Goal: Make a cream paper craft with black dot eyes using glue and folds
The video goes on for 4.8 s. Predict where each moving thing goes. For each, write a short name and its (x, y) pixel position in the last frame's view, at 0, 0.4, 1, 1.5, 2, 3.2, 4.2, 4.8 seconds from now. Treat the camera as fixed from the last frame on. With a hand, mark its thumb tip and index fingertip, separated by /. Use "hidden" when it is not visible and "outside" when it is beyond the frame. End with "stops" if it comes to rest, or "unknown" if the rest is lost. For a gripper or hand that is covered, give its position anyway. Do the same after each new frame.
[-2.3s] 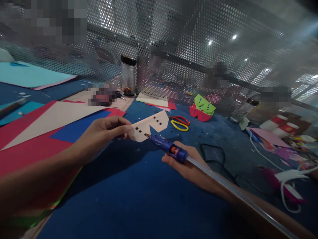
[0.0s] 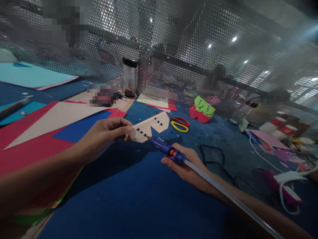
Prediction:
blue hot glue gun: (168, 151) (169, 151) (169, 152) (170, 151) (169, 152) (168, 152) (172, 151) (179, 145)
right hand: (162, 161)/(169, 161) (161, 161)/(170, 161) (162, 164)/(169, 163) (162, 162)/(169, 161) (162, 162)/(169, 161) (162, 162)/(169, 162) (164, 161)/(170, 161) (170, 154)/(174, 151)

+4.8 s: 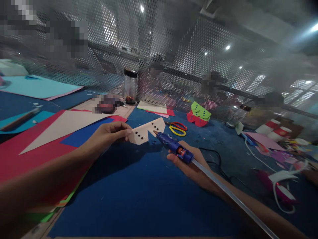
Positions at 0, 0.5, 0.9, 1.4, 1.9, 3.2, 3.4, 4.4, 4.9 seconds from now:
cream folded paper craft with black dots: (147, 129) (143, 119) (159, 126) (171, 140) (174, 139) (194, 130) (194, 130) (194, 130) (210, 104)
blue hot glue gun: (175, 147) (184, 150) (182, 154) stops
left hand: (133, 130)/(132, 133) (130, 122)/(127, 123) (145, 123)/(142, 124) (159, 132)/(158, 132) (155, 127)/(152, 114) (157, 136)/(156, 129) (157, 136)/(156, 129) (159, 139)/(158, 132) (160, 141)/(160, 134)
right hand: (168, 156)/(172, 154) (185, 154)/(186, 148) (183, 161)/(183, 151) (192, 139)/(187, 133) (195, 142)/(190, 141) (204, 131)/(205, 129) (206, 131)/(208, 128) (201, 133)/(203, 130) (218, 111)/(220, 108)

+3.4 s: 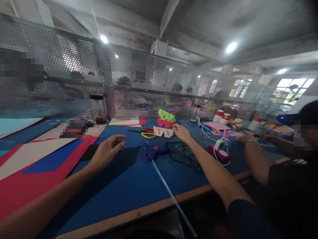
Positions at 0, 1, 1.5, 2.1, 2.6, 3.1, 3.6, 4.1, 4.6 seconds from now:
cream folded paper craft with black dots: (163, 131) (163, 132) (170, 109) hidden hidden (165, 116) (166, 117) (166, 114) (167, 109)
left hand: (126, 142)/(126, 137) (128, 144)/(128, 139) (130, 146)/(131, 141) (130, 147)/(131, 143) stops
right hand: (172, 129)/(173, 127) (170, 132)/(171, 130) (176, 112)/(178, 110) unknown

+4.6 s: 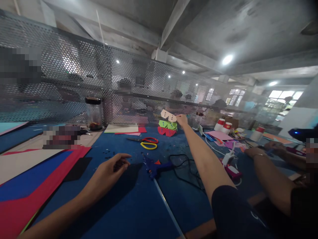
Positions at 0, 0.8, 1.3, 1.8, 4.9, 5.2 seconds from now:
cream folded paper craft with black dots: (168, 116) (171, 118) hidden hidden (168, 127) (168, 127)
blue hot glue gun: (156, 168) (156, 168) (156, 168) (156, 168) (187, 144) (188, 145)
cream paper triangle: (20, 163) (20, 163) (20, 163) (20, 163) (38, 148) (62, 146)
left hand: (129, 163)/(131, 158) (129, 164)/(131, 158) (130, 164)/(132, 159) (129, 164)/(132, 159) (5, 156)/(10, 151) (39, 159)/(41, 151)

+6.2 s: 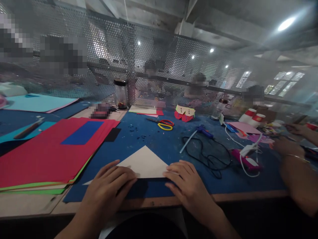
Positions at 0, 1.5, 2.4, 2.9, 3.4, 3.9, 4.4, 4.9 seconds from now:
cream paper triangle: (144, 165) (149, 167) (149, 167) (148, 167) (149, 169) (147, 170) (149, 159) (151, 148)
left hand: (133, 179)/(136, 177) (134, 180)/(130, 181) (132, 179)/(130, 181) (130, 182)/(131, 181) (125, 186)/(128, 184) (129, 180)/(130, 183) (136, 162)/(134, 172) (139, 153)/(138, 159)
right hand: (169, 182)/(163, 175) (169, 181)/(171, 182) stops

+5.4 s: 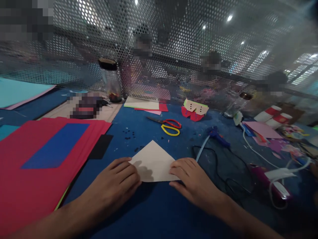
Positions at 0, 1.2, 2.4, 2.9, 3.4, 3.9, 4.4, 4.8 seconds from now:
left hand: (140, 178)/(138, 185) (139, 180)/(138, 184) (138, 179)/(135, 184) (139, 179)/(144, 178) (137, 185)/(151, 187) (135, 186)/(153, 185) (136, 187)/(152, 186) (137, 189)/(153, 186)
right hand: (172, 183)/(169, 175) (170, 180)/(172, 181) stops

